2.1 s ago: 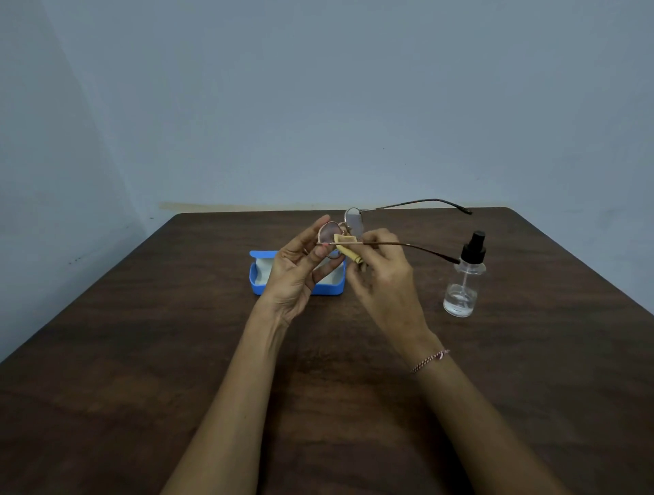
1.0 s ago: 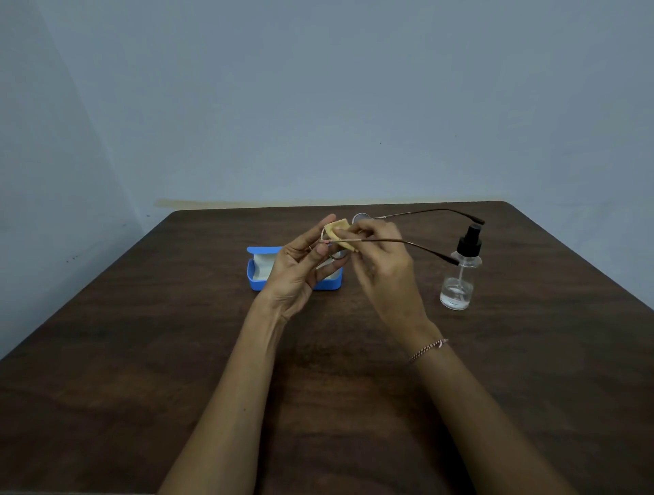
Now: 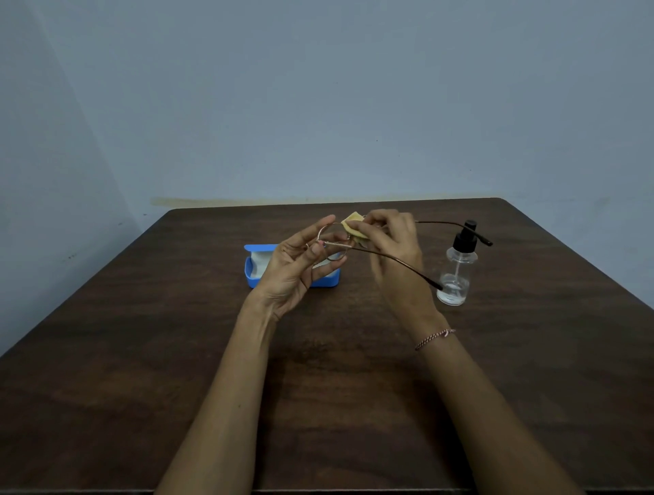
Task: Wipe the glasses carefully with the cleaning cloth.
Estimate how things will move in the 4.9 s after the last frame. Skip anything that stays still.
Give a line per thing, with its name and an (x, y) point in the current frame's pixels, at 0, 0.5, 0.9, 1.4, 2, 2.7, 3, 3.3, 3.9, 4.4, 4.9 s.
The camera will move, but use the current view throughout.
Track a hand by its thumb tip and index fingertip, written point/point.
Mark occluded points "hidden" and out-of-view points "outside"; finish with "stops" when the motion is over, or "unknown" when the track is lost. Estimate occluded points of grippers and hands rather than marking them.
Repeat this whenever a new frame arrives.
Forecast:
thin-rimmed round eyeglasses: (341, 234) (335, 225) (346, 223) (332, 227) (314, 225) (335, 234) (322, 229) (320, 228) (318, 230) (331, 245) (331, 248)
yellow cleaning cloth: (354, 225) (350, 228) (364, 228) (354, 238) (339, 236) (363, 230) (345, 239) (347, 244) (344, 242) (346, 232) (338, 235)
left hand: (329, 242)/(339, 217) (303, 223)/(315, 212) (317, 223)/(331, 215) (339, 235)/(349, 229) (323, 229)/(332, 215) (344, 240)/(351, 227) (333, 236)/(339, 224) (331, 237)/(338, 224) (332, 239)/(338, 221) (342, 252)/(348, 226) (341, 260)/(345, 233)
right hand: (371, 235)/(356, 219) (355, 242)/(355, 210) (378, 235)/(367, 213) (354, 243)/(354, 229) (354, 242)/(340, 225) (370, 237)/(369, 222) (354, 250)/(341, 229) (351, 251)/(338, 227) (353, 250)/(339, 230) (361, 245)/(345, 222) (363, 244)/(340, 230)

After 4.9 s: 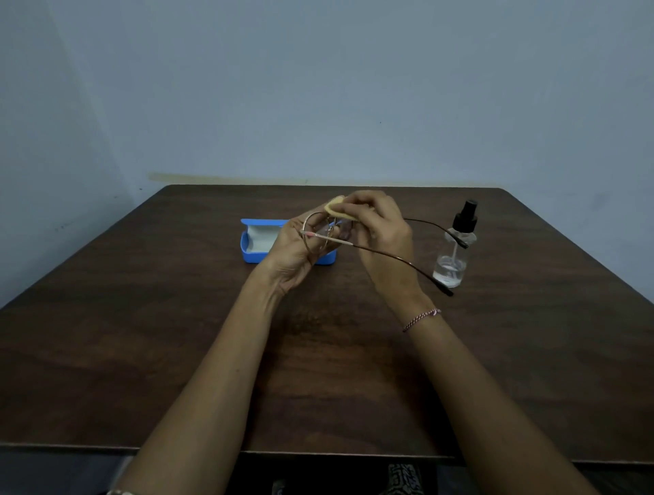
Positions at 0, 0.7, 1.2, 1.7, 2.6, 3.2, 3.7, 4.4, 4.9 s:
thin-rimmed round eyeglasses: (329, 223) (331, 224) (331, 219) (323, 214) (311, 209) (293, 198) (302, 200) (345, 195) (352, 194)
yellow cleaning cloth: (336, 208) (351, 210) (346, 216) (349, 216) (340, 216) (337, 205) (344, 204) (391, 196) (397, 196)
left hand: (339, 234)/(344, 208) (342, 238)/(343, 200) (338, 230)/(339, 196) (335, 223)/(335, 197) (320, 211)/(325, 194) (312, 198)/(316, 185) (315, 200)/(326, 195) (311, 183)/(336, 183) (328, 182)/(335, 158)
right hand: (362, 218)/(339, 203) (363, 221)/(350, 194) (351, 229)/(342, 201) (356, 227)/(348, 207) (355, 226)/(342, 208) (355, 221)/(342, 196) (359, 216)/(350, 190) (389, 189)/(383, 182) (392, 188)/(382, 175)

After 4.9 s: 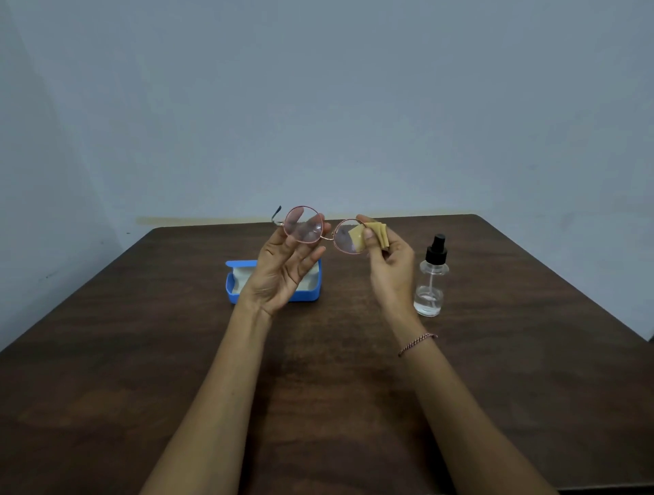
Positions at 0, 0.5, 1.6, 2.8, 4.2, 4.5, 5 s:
thin-rimmed round eyeglasses: (328, 237) (318, 242) (291, 225) (294, 225) (285, 235) (293, 229) (292, 229)
yellow cleaning cloth: (371, 235) (385, 211) (303, 245) (297, 248) (301, 240) (314, 237) (314, 236)
left hand: (302, 230)/(309, 205) (295, 237)/(296, 205) (289, 236)/(288, 203) (289, 244)/(298, 210) (299, 250)/(310, 218) (292, 248)/(297, 210) (291, 242)/(293, 205)
right hand: (366, 228)/(355, 216) (385, 203)/(377, 195) (318, 250)/(305, 232) (310, 252)/(300, 230) (321, 243)/(302, 219) (323, 241)/(313, 215) (328, 240)/(317, 216)

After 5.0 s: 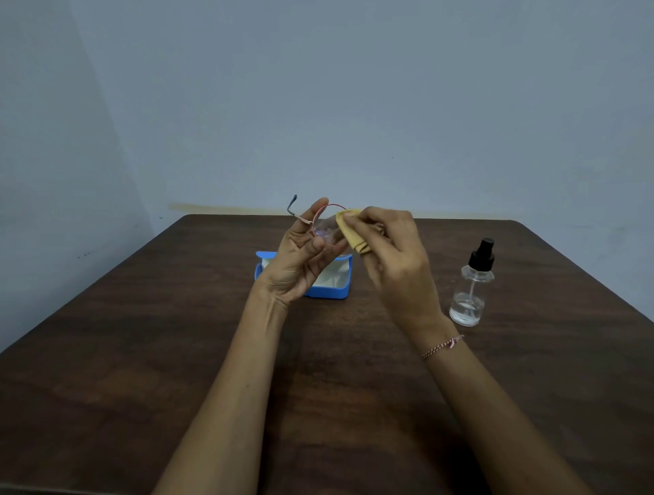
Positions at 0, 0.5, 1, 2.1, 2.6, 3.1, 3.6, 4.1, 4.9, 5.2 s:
thin-rimmed round eyeglasses: (332, 221) (331, 223) (325, 216) (331, 225) (341, 232) (337, 234) (344, 214) (343, 212) (338, 214) (329, 212)
yellow cleaning cloth: (353, 231) (348, 234) (339, 238) (356, 234) (367, 227) (389, 224) (398, 218) (382, 227) (363, 225) (374, 221)
left hand: (331, 234)/(334, 196) (328, 235)/(335, 198) (320, 223)/(324, 187) (317, 224)/(316, 186) (313, 222)/(315, 185) (305, 217)/(311, 182) (359, 226)/(365, 201) (355, 225)/(363, 198) (353, 229)/(361, 209) (344, 223)/(351, 201)
right hand: (367, 235)/(357, 210) (366, 237)/(355, 211) (353, 240)/(343, 218) (378, 224)/(363, 212) (382, 230)/(366, 205) (375, 227)/(372, 204) (380, 218)/(381, 200) (382, 232)/(381, 214) (371, 234)/(368, 210) (371, 228)/(375, 207)

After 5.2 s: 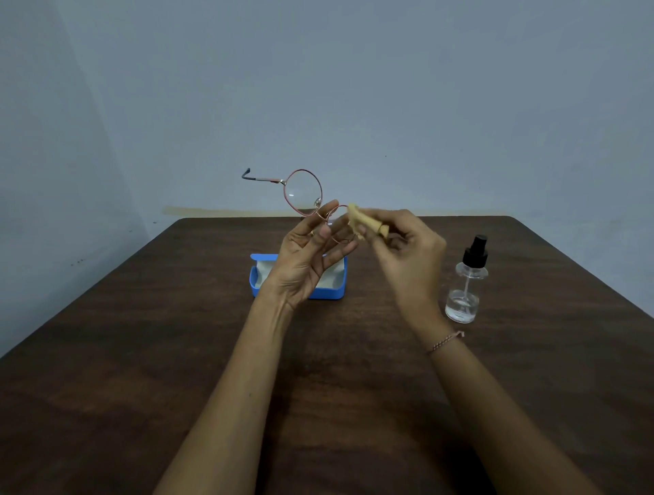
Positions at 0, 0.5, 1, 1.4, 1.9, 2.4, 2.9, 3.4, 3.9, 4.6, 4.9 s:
thin-rimmed round eyeglasses: (321, 213) (304, 212) (322, 216) (320, 217) (321, 220) (308, 217) (298, 215) (298, 214) (303, 211) (324, 213) (333, 218)
yellow cleaning cloth: (366, 221) (372, 217) (344, 224) (338, 225) (338, 222) (328, 230) (326, 233) (324, 229) (331, 223) (341, 224) (360, 222)
left hand: (336, 224)/(343, 202) (318, 218)/(324, 194) (338, 227)/(341, 203) (341, 231)/(343, 206) (340, 236)/(348, 215) (327, 226)/(331, 201) (317, 221)/(322, 197) (317, 219)/(324, 197) (319, 218)/(327, 196) (345, 228)/(354, 211) (347, 231)/(357, 211)
right hand: (364, 228)/(366, 207) (387, 219)/(380, 203) (352, 238)/(346, 218) (350, 238)/(341, 215) (362, 238)/(343, 217) (343, 243)/(332, 219) (345, 248)/(329, 224) (342, 247)/(326, 220) (349, 243)/(339, 219) (353, 235)/(346, 209) (379, 224)/(371, 202)

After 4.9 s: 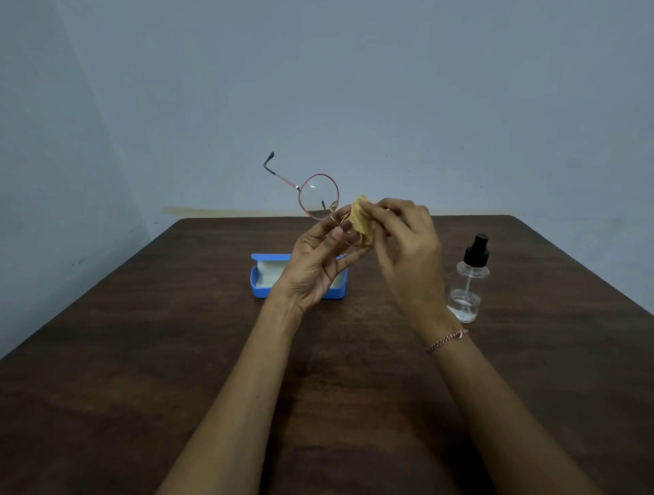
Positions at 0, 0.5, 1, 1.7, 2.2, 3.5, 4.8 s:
yellow cleaning cloth: (361, 220) (375, 230) (373, 223) (366, 229) (373, 232) (374, 228) (395, 217)
left hand: (348, 229)/(357, 210) (337, 223)/(349, 206) (340, 224)/(354, 209) (334, 219)/(351, 210) (351, 222)/(366, 221) (349, 227)/(347, 218) (362, 232)/(365, 215)
right hand: (380, 223)/(372, 200) (371, 226)/(369, 206) (366, 223)/(369, 207) (363, 230)/(366, 217) (372, 235)/(373, 225) (391, 226)/(379, 222) (392, 222)/(397, 211)

